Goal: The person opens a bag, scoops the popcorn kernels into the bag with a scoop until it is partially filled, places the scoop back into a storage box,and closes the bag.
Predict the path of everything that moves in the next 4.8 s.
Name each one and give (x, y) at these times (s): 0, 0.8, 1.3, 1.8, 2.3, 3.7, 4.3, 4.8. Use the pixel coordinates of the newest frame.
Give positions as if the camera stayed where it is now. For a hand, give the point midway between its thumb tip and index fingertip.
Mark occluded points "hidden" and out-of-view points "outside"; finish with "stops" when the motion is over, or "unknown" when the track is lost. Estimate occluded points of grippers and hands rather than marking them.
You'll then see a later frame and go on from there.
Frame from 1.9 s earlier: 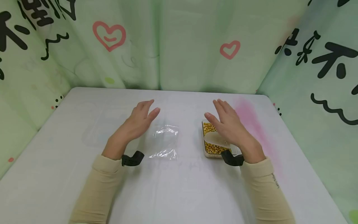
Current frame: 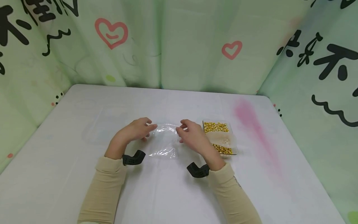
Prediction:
clear plastic zip bag: (164, 141) (164, 140) (165, 137) (167, 135) (167, 135) (169, 126) (175, 126) (177, 128)
left hand: (159, 124) (159, 126) (160, 126) (162, 126) (162, 126) (168, 114) (174, 117) (176, 125)
right hand: (183, 124) (181, 131) (183, 130) (184, 126) (183, 122) (189, 119) stops

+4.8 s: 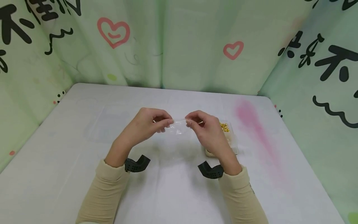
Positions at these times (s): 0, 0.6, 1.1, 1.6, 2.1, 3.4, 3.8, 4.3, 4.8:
clear plastic zip bag: (178, 128) (178, 123) (179, 122) (181, 122) (183, 121) (187, 121) (187, 121) (185, 124) (184, 126)
left hand: (177, 124) (178, 117) (184, 126) (187, 129) (188, 130) (191, 123) (191, 123) (189, 126) (187, 125)

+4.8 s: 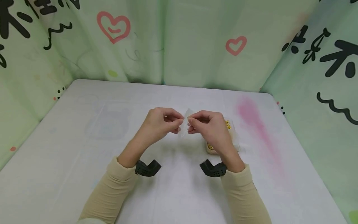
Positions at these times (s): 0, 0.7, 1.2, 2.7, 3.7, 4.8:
left hand: (188, 122) (188, 122) (182, 121) (195, 118) (188, 119) (197, 124)
right hand: (192, 121) (192, 120) (195, 120) (201, 118) (207, 116) (200, 120)

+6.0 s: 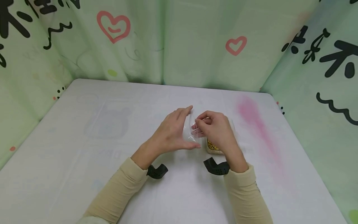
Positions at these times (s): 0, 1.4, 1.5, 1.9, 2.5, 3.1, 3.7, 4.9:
translucent plastic scoop: hidden (224, 136) (224, 136) (224, 136) (225, 136) (226, 135) (227, 133) (238, 128)
right hand: (200, 122) (226, 116) (229, 116) (245, 115) (245, 132) (247, 133) (251, 123) (262, 119)

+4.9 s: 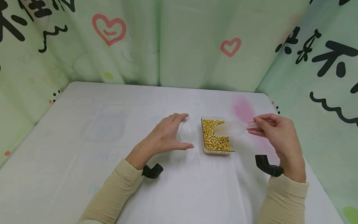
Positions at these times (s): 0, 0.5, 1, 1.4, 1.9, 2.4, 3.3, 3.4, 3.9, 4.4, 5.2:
translucent plastic scoop: (233, 128) (241, 128) (236, 130) (232, 131) (231, 131) (230, 131) (226, 132) stops
right hand: (257, 119) (263, 118) (255, 121) (251, 121) (249, 121) (247, 123) (242, 126) (241, 126) (241, 126) (242, 125) (244, 124)

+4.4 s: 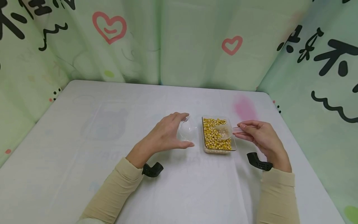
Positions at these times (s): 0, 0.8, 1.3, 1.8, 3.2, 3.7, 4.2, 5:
translucent plastic scoop: (225, 131) (226, 130) (227, 129) (227, 129) (225, 127) (217, 126) (211, 126) (208, 127)
right hand: (242, 125) (245, 123) (247, 122) (250, 123) (252, 121) (244, 119) (237, 118) (234, 117)

